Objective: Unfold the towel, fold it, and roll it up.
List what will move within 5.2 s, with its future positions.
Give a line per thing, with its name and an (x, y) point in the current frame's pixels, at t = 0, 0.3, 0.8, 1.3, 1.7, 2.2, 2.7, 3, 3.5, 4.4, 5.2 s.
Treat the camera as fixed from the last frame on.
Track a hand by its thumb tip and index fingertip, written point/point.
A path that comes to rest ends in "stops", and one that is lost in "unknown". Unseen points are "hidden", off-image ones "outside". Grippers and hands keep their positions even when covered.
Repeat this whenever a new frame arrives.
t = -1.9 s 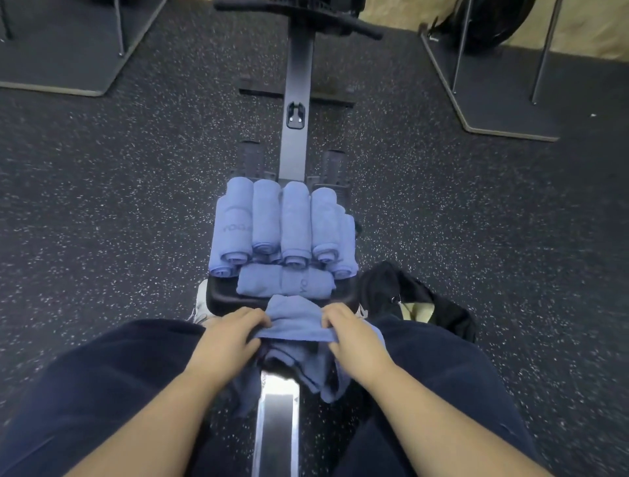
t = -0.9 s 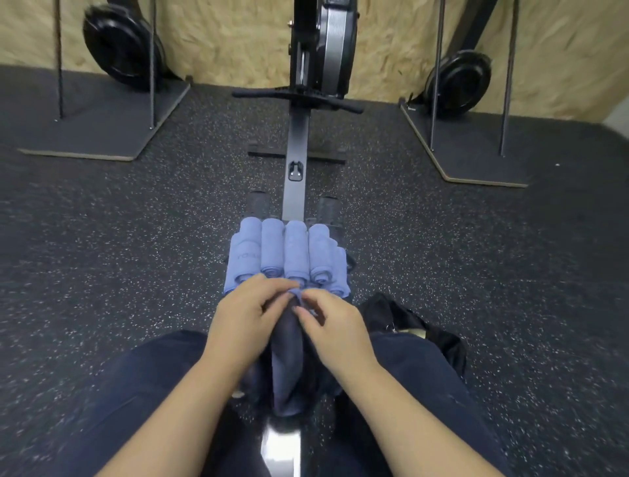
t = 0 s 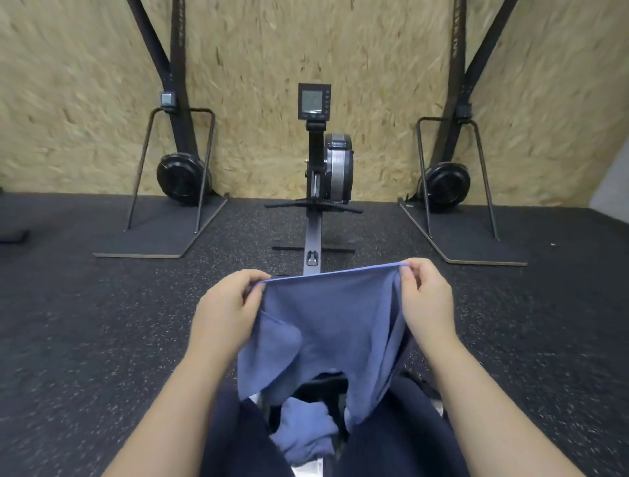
blue towel: (322, 332) (318, 332) (341, 356) (324, 358) (335, 359) (320, 339) (309, 373) (329, 375) (320, 371) (294, 346) (323, 367)
left hand: (259, 285)/(270, 280) (248, 277)/(253, 279) (306, 249)/(308, 241) (338, 249)/(346, 245) (313, 231)/(323, 236) (243, 197)/(252, 201) (279, 230)/(282, 230) (325, 259)/(334, 242) (308, 253)/(316, 257) (229, 227)/(236, 226) (301, 298)/(324, 267)
right hand: (406, 266)/(398, 265) (423, 258)/(414, 259) (373, 232)/(373, 240) (342, 241)/(358, 227) (365, 253)/(373, 239) (393, 255)/(404, 241) (348, 246)/(356, 237) (343, 259)/(347, 237) (351, 277)/(343, 248) (355, 261)/(373, 244) (335, 257)/(342, 254)

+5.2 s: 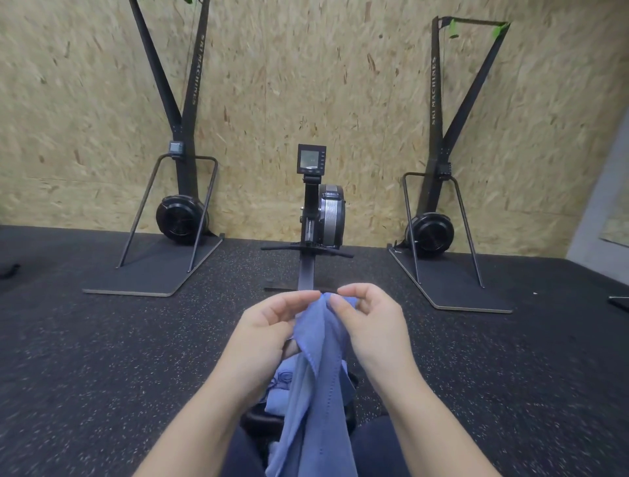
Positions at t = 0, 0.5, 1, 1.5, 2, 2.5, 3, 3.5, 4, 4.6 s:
blue towel: (318, 388) (314, 397) (313, 398) (317, 402) (332, 388) (337, 353) (340, 335) (338, 355) (337, 379) (338, 369)
left hand: (301, 329)/(321, 303) (306, 314)/(325, 309) (330, 308)/(326, 307) (327, 313)/(321, 313) (326, 307)/(325, 307) (268, 292)/(271, 285) (240, 276)/(236, 265) (241, 270)/(243, 275) (268, 257)/(270, 264) (327, 291)/(338, 298)
right hand: (330, 295)/(335, 292) (337, 306)/(332, 294) (335, 306)/(324, 291) (329, 311)/(315, 296) (360, 283)/(354, 265) (434, 249)/(433, 237) (448, 269)/(440, 260) (447, 274)/(440, 280) (412, 268)/(410, 283) (351, 285)/(336, 287)

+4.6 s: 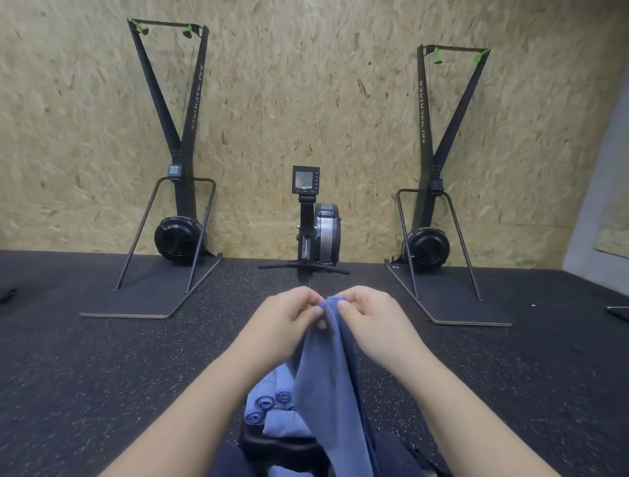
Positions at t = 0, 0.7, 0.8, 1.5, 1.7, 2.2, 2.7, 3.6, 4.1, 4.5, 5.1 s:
blue towel: (329, 384) (315, 383) (317, 382) (359, 373) (363, 375) (320, 390) (302, 390) (294, 387) (296, 349) (294, 351) (296, 368)
left hand: (318, 307)/(328, 314) (314, 299)/(310, 303) (314, 297)/(315, 299) (330, 347)/(316, 334) (322, 346)/(296, 342) (292, 324)/(277, 325) (268, 335)/(274, 324) (270, 357)/(274, 352) (274, 321)/(278, 318) (274, 313)/(276, 312) (273, 326)/(276, 317)
right hand: (340, 301)/(327, 304) (314, 298)/(307, 295) (321, 296)/(310, 292) (376, 279)/(363, 279) (387, 282)/(373, 284) (370, 298)/(365, 305) (346, 327)/(340, 329) (325, 354)/(322, 350) (324, 322)/(322, 319) (319, 316)/(315, 314) (320, 328)/(319, 322)

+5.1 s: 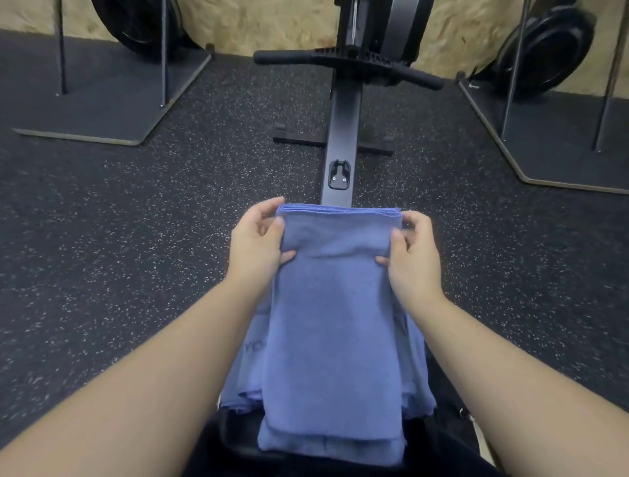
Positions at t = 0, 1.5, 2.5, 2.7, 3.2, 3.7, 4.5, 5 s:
blue towel: (334, 323) (332, 337) (335, 338) (334, 338) (334, 337) (333, 332) (333, 322) (332, 323)
left hand: (280, 214)/(285, 194) (301, 396)/(323, 365) (291, 408)/(296, 389) (291, 403)/(297, 382) (294, 400)/(304, 384) (284, 388)/(288, 377) (296, 374)/(287, 371) (289, 360)/(273, 362)
right hand: (398, 228)/(396, 212) (368, 440)/(345, 365) (344, 442)/(354, 397) (353, 414)/(349, 388) (382, 393)/(377, 373) (389, 393)/(377, 373) (382, 381)/(386, 373) (380, 364)/(384, 371)

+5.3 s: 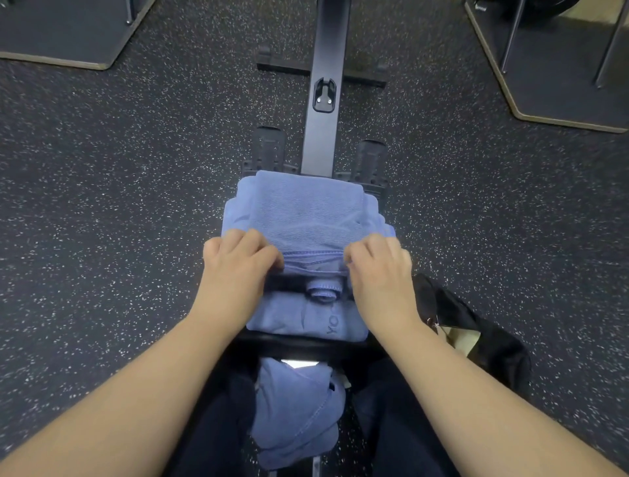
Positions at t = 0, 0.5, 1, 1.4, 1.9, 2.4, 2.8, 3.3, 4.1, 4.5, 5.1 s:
left hand: (259, 264)/(272, 268) (257, 274)/(266, 258) (268, 254)/(267, 249) (270, 250)/(267, 250) (274, 246)/(275, 250) (275, 251)/(269, 263) (266, 255)/(277, 256) (280, 282)/(280, 252) (259, 247)/(274, 235) (265, 262)/(269, 245) (265, 242)/(267, 236)
right hand: (358, 261)/(354, 262) (345, 283)/(342, 266) (342, 259)/(334, 258) (321, 266)/(328, 254) (345, 253)/(336, 246) (341, 266)/(342, 267) (347, 248)/(346, 255) (343, 272)/(335, 258) (366, 258)/(350, 233) (358, 268)/(351, 252) (360, 267)/(355, 262)

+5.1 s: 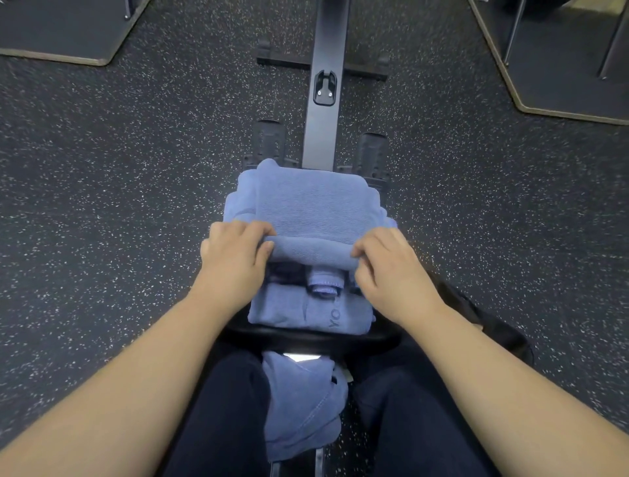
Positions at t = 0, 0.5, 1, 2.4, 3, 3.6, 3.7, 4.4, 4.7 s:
blue towel: (312, 223) (312, 219) (314, 217) (312, 203) (313, 201) (314, 194) (316, 199) (316, 250) (317, 247)
left hand: (266, 236)/(269, 230) (259, 241)/(275, 238) (291, 254)/(281, 229) (292, 231)/(286, 203) (285, 219)/(279, 198) (272, 213)/(281, 187) (268, 222)/(280, 194) (268, 284)/(279, 263) (283, 267)/(283, 249)
right hand: (362, 260)/(357, 255) (354, 240)/(354, 242) (362, 237)/(352, 235) (350, 210)/(349, 203) (356, 230)/(344, 198) (366, 211)/(352, 189) (370, 217)/(354, 195) (372, 284)/(355, 270) (361, 274)/(350, 257)

